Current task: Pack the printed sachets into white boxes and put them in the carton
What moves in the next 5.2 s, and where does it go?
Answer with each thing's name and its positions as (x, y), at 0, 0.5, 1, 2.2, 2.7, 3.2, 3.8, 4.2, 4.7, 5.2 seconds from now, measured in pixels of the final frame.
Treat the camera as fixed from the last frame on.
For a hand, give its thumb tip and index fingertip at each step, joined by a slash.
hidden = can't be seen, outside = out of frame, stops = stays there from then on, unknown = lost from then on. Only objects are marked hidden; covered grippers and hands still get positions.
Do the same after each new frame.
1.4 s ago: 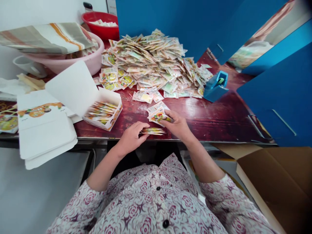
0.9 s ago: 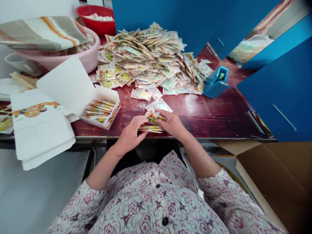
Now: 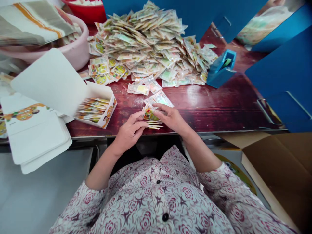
white and green printed sachet: (160, 100) (160, 100) (160, 100) (159, 100) (164, 90) (155, 93) (156, 97) (161, 91) (145, 114) hidden
left hand: (144, 127)/(148, 126) (143, 126)/(148, 125) (145, 127)/(140, 105) (145, 126)/(148, 115) (144, 126)/(148, 118) (144, 126)/(146, 118) (144, 125)/(146, 117) (144, 126)/(146, 118) (145, 126)/(146, 121) (146, 128)/(151, 121)
right hand: (153, 113)/(150, 105) (155, 113)/(149, 113) (160, 110)/(149, 113) (161, 104)/(164, 97) (164, 95)/(164, 96) (159, 101)/(160, 97) (158, 103)/(160, 100) (161, 96)/(161, 89) (148, 114)/(143, 111) (155, 105)/(150, 102)

